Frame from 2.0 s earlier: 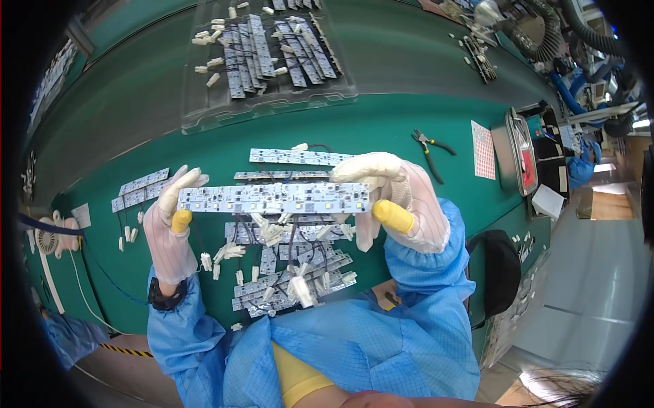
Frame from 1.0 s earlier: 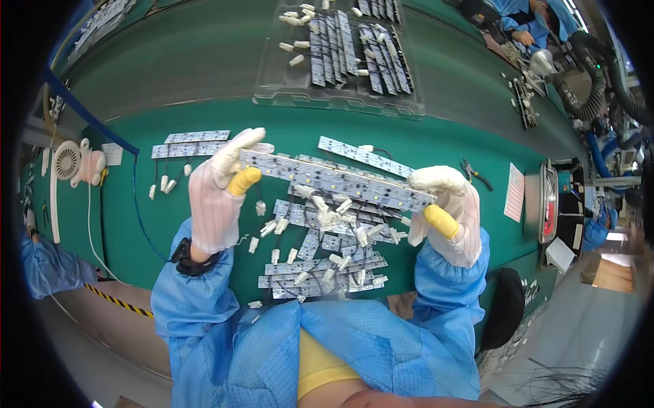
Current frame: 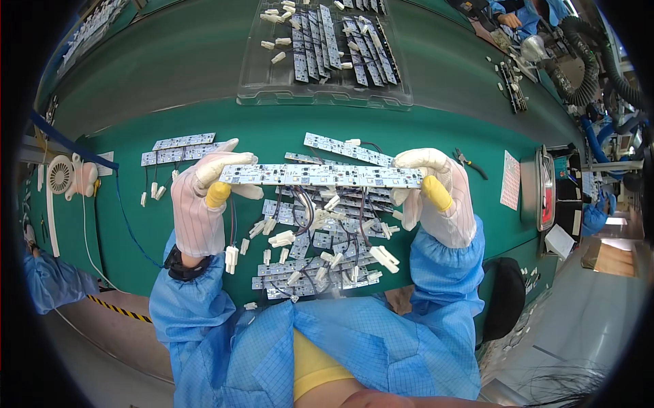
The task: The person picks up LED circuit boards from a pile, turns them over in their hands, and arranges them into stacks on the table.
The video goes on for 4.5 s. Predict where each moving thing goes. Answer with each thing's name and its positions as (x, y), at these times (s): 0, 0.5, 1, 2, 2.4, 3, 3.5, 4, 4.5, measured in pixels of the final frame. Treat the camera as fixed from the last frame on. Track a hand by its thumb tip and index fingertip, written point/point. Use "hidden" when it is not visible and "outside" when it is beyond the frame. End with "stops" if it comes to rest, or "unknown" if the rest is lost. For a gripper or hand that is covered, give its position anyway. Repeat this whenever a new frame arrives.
long white LED circuit board: (322, 175) (315, 176) (319, 181) (325, 169) (323, 162) (191, 135) stops
long white LED circuit board: (349, 150) (349, 150) (349, 150) (349, 150) (349, 150) (352, 152) (345, 178) (341, 177) (324, 167)
left hand: (235, 182)/(247, 152) (228, 173)/(232, 136) (246, 205)/(244, 156) (243, 168)/(251, 152) (238, 161)/(249, 140) (143, 139)/(147, 121) (277, 225)/(280, 160) (267, 204)/(270, 171) (265, 208)/(253, 163)
right hand: (428, 178)/(399, 160) (428, 195)/(395, 159) (424, 180)/(401, 148) (431, 177)/(397, 167) (431, 165)/(393, 158) (395, 166)/(395, 148) (422, 164)/(413, 146) (442, 174)/(419, 144) (422, 159)/(409, 128)

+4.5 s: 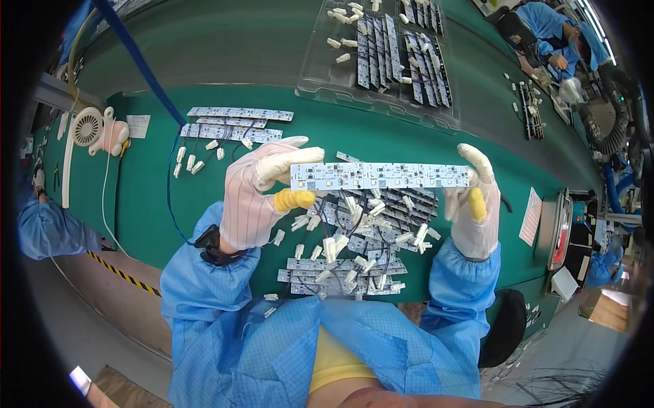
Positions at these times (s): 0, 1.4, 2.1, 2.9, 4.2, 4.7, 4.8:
long white LED circuit board: (352, 159) (352, 159) (352, 159) (352, 159) (352, 159) (371, 169) (374, 171)
left hand: (319, 205)/(312, 158) (314, 212)/(309, 155) (299, 179)/(297, 135) (296, 163)/(284, 124) (312, 178)/(312, 154) (288, 155)/(299, 138) (292, 156)/(303, 137)
right hand: (470, 185)/(459, 153) (475, 207)/(452, 164) (471, 203)/(450, 173) (464, 205)/(447, 174) (467, 183)/(444, 176) (470, 186)/(437, 183) (467, 186)/(437, 179)

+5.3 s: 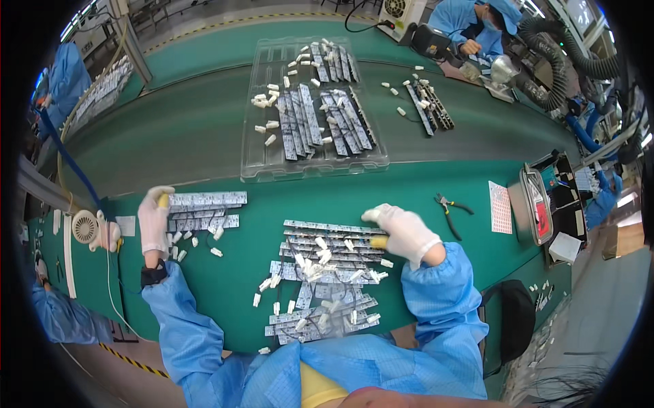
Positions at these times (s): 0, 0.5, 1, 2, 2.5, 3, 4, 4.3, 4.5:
long white LED circuit board: (334, 226) (338, 264) (321, 229) (317, 237) (300, 223) (302, 229) (300, 215) (315, 231) (322, 232)
bunch of LED circuit boards: (429, 107) (429, 107) (429, 107) (429, 107) (429, 107) (404, 89) (328, 200) stops
left hand: (165, 197)/(168, 189) (224, 253)/(276, 216) (272, 256)/(261, 226) (254, 236)/(252, 211) (234, 235)/(237, 208) (242, 235)/(245, 212) (212, 229)/(229, 205) (258, 248)/(263, 223) (269, 261)/(264, 229)
right hand: (373, 235)/(365, 214) (397, 216)/(386, 213) (391, 211)/(376, 195) (396, 238)/(369, 215) (388, 173)/(389, 147) (398, 100)/(410, 90) (368, 229)/(350, 190) (384, 209)/(372, 197) (395, 208)/(378, 194)

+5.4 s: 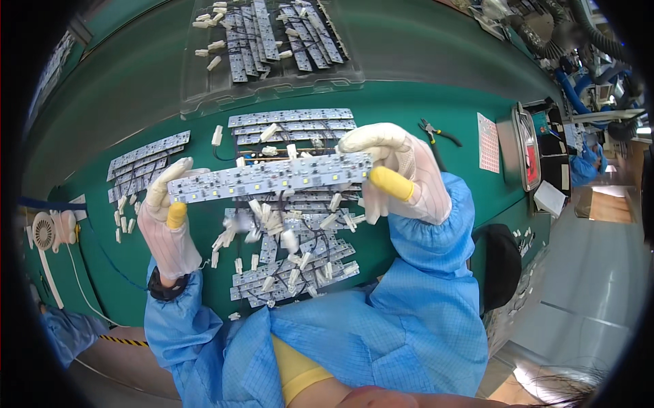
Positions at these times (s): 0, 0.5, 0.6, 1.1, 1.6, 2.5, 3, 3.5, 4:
long white LED circuit board: (270, 177) (256, 193) (249, 186) (253, 183) (254, 182) (260, 172) (247, 174) (150, 139) (150, 139)
long white LED circuit board: (291, 115) (291, 115) (291, 115) (291, 115) (291, 115) (291, 115) (291, 115) (296, 115) (273, 174)
left hand: (184, 197)/(184, 160) (210, 240)/(197, 187) (201, 227)/(190, 178) (191, 228)/(191, 170) (178, 177)/(179, 153) (177, 183)/(186, 159) (165, 182)/(170, 158) (110, 153)/(100, 139) (214, 226)/(209, 168)
right hand: (382, 175)/(344, 140) (382, 163)/(350, 129) (373, 160)/(349, 130) (368, 151)/(348, 129) (376, 192)/(335, 150) (370, 157)/(344, 154) (339, 176)/(323, 139) (344, 123)/(343, 104) (369, 147)/(358, 129)

